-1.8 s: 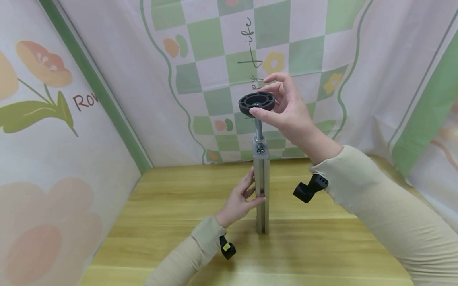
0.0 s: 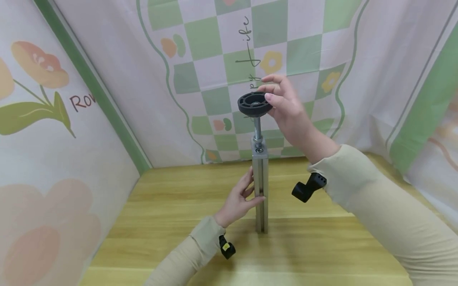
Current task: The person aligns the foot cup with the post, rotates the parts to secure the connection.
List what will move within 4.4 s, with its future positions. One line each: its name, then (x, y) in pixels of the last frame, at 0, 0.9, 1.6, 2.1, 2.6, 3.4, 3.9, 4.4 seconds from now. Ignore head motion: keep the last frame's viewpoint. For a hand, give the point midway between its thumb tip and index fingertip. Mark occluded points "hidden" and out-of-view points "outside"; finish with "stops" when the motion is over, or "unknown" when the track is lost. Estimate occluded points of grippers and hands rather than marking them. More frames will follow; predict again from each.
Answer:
right hand: (273, 88) (268, 90) (270, 92) (268, 98) (265, 100) (269, 97) (273, 87) (271, 90)

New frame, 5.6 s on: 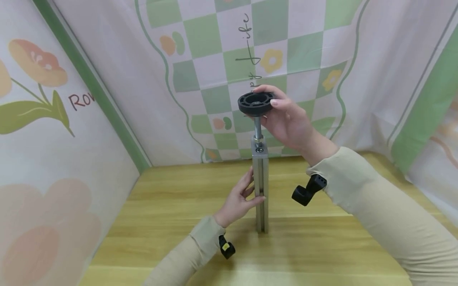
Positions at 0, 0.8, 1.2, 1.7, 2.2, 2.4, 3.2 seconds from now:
right hand: (271, 96) (271, 100) (271, 97) (269, 98) (268, 99) (268, 99) (272, 84)

